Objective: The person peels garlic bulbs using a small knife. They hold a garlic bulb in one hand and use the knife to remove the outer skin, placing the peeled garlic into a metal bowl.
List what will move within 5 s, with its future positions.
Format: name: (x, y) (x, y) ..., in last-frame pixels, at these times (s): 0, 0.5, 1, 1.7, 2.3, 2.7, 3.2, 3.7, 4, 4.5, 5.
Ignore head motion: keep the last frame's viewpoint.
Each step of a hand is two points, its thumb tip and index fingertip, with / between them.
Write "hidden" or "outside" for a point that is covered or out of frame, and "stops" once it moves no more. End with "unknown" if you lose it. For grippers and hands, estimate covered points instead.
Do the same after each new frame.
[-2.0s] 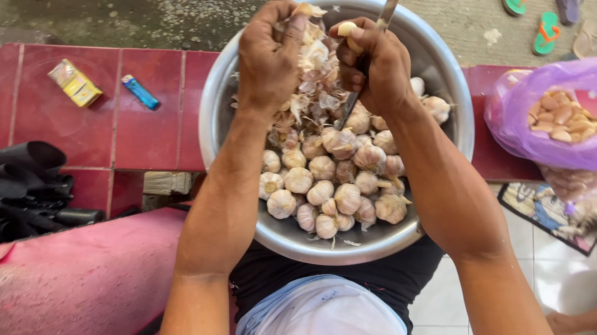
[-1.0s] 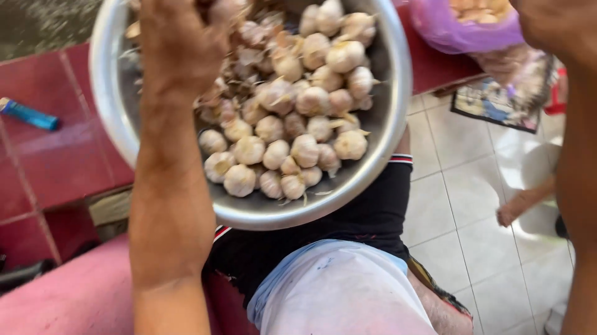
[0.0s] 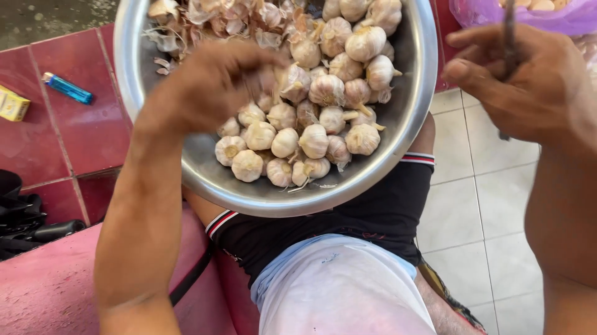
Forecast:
small metal knife: (508, 58) outside outside outside outside outside outside outside outside outside outside
left hand: (272, 82)/(287, 71) outside outside outside outside outside outside outside outside outside outside
right hand: (444, 65)/(453, 39) outside outside outside outside outside outside outside outside outside outside

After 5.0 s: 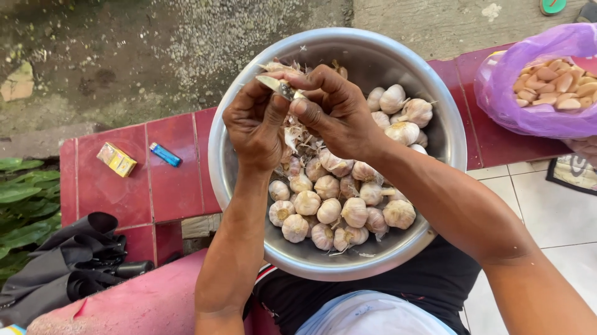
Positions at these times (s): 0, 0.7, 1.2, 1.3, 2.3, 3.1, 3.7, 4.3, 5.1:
small metal knife: (304, 100) (308, 103) (296, 108) (309, 110) (307, 110) (322, 110) (339, 84) (355, 74) (352, 86)
partial garlic bulb: (282, 86) (282, 89) (273, 92) (273, 88) (273, 91) (283, 87) (297, 82) (319, 67) (299, 85)
left hand: (282, 93)/(278, 72) (282, 95)/(279, 76) (265, 95)/(263, 77) (265, 98)/(265, 80) (269, 97)/(270, 82) (275, 92)/(277, 73) (296, 94)/(295, 75) (313, 59)/(329, 47) (313, 68)/(320, 74)
right hand: (295, 101)/(287, 84) (286, 102)/(279, 86) (287, 110)/(271, 78) (290, 113)/(272, 82) (291, 109)/(278, 90) (313, 85)/(298, 79) (305, 92)/(305, 76) (322, 68)/(321, 52) (324, 84)/(327, 65)

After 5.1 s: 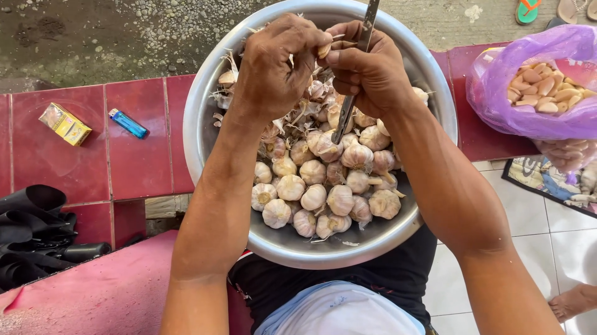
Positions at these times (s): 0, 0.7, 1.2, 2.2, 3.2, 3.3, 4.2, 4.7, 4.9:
partial garlic bulb: (300, 58) (292, 73) (293, 70) (295, 66) (281, 69) (290, 66) hidden hidden hidden
small garlic clove: (325, 50) (326, 52) (314, 55) (322, 50) (318, 54) (315, 53) (308, 54) (311, 57) (311, 61)
left hand: (319, 39)/(326, 47) (320, 59)/(319, 53) (305, 51)/(304, 61) (319, 64)/(310, 53) (305, 53)/(306, 26) (323, 66)/(313, 33) (306, 48)/(307, 57) (303, 52)/(308, 60) (303, 53)/(306, 62)
right hand: (325, 61)/(330, 40) (327, 50)/(327, 45) (318, 56)/(321, 54) (327, 51)/(331, 45) (322, 56)/(327, 48) (322, 56)/(322, 50) (308, 62)/(311, 62) (313, 55)/(318, 67) (315, 53)/(317, 69)

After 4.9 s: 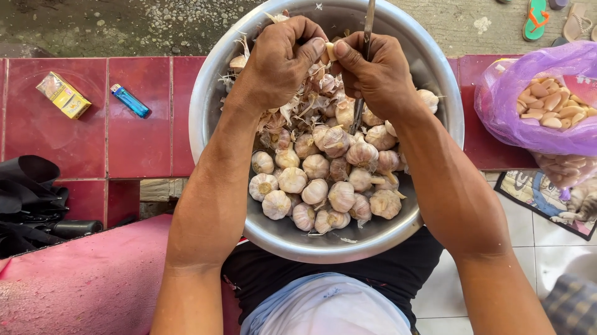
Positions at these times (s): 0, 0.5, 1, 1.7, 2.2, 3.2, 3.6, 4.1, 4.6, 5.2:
small metal knife: (363, 63) (366, 65) (366, 63) (371, 61) (381, 52) (370, 69) (377, 67) (375, 67) (373, 72) (373, 63)
partial garlic bulb: hidden hidden hidden (297, 44) (303, 44) hidden hidden hidden (306, 55) hidden
small garlic clove: (330, 51) (334, 49) (334, 43) (333, 42) (337, 40) (336, 53) (343, 42) (343, 41) (343, 58) (336, 47)
left hand: (323, 42)/(325, 52) (321, 36)/(322, 37) (329, 37)/(325, 48) (325, 35)/(326, 30) (331, 36)/(341, 34) (324, 48)/(322, 57) (323, 36)/(329, 35) (327, 41)/(326, 52) (339, 61)/(341, 23) (328, 42)/(325, 51)
right hand: (335, 44)/(334, 61) (341, 41)/(345, 54) (338, 41)/(333, 43) (338, 47)/(334, 43) (342, 43)/(343, 35) (336, 54)/(344, 65) (342, 47)/(353, 54) (345, 43)/(351, 54) (340, 57)/(359, 68) (337, 51)/(339, 58)

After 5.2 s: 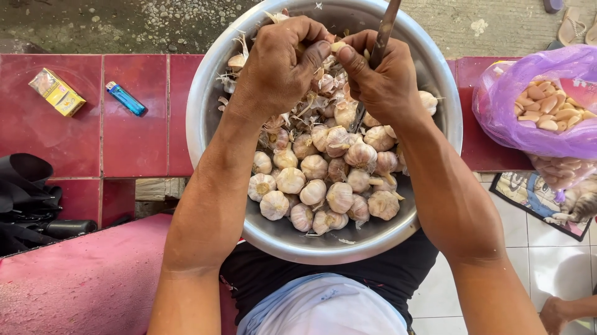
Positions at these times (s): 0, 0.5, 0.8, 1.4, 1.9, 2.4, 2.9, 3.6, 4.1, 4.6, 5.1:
small metal knife: (375, 63) (379, 60) (381, 57) (391, 69) outside (383, 80) (353, 70) (357, 63) (357, 65) (356, 64) (363, 63)
partial garlic bulb: hidden hidden hidden (287, 36) (296, 48) (325, 48) hidden hidden hidden hidden hidden
small garlic clove: (338, 47) (369, 53) (373, 52) hidden hidden hidden hidden hidden hidden hidden hidden
slim garlic clove: hidden (336, 51) (339, 42) (367, 29) hidden hidden hidden hidden hidden hidden hidden
plump garlic clove: hidden hidden hidden hidden hidden hidden (321, 40) (324, 38) (325, 36) (329, 43) (342, 50)
left hand: (330, 42)/(327, 51) (333, 43)/(331, 52) (333, 37)/(331, 45) (321, 40)/(315, 36) (306, 53)/(315, 44) (331, 70)/(329, 43) (318, 48)/(325, 36) (316, 25)/(313, 32) (323, 40)/(319, 23) (321, 36)/(314, 47) (307, 25)/(312, 17)
right hand: (339, 51)/(340, 59) (341, 54)/(348, 52) (335, 52)/(344, 48) (374, 33)/(380, 37) (567, 98)/(559, 108) (346, 57)/(344, 68) (328, 35)/(331, 43) (333, 37)/(330, 41) (337, 35)/(343, 46) (326, 46)/(330, 46) (343, 56)/(348, 47)

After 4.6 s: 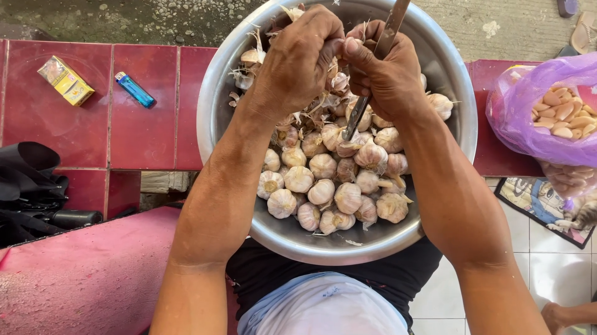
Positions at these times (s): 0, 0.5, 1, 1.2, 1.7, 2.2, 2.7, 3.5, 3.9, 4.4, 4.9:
small metal knife: (375, 65) (381, 64) (387, 55) (392, 61) (399, 61) (402, 59) (399, 58) (392, 57) (391, 59) (386, 60) (386, 63)
plump garlic clove: (349, 43) (360, 51) (374, 47) (381, 53) (383, 53) (391, 51) (386, 52) (377, 54) (379, 54) hidden hidden
pale garlic clove: hidden hidden (352, 34) (355, 42) (354, 40) (354, 40) (360, 38) (353, 35) (354, 38) (351, 44) (350, 47)
left hand: (341, 36)/(333, 46) (328, 24)/(334, 16) (342, 25)/(354, 23) (349, 44)/(350, 36) (346, 25)/(348, 19) (350, 40)/(347, 13) (350, 38)/(347, 17) (347, 33)/(342, 42) (333, 33)/(324, 31) (295, 25)/(299, 20) (310, 50)/(294, 58)
right hand: (346, 46)/(349, 46) (361, 56)/(367, 48) (352, 38)/(348, 35) (350, 47)/(357, 43) (360, 49)/(355, 38) (360, 40)/(369, 29) (362, 39)/(355, 39) (346, 48)/(349, 44) (348, 49)/(352, 47) (352, 53)/(357, 61) (350, 54)/(360, 61)

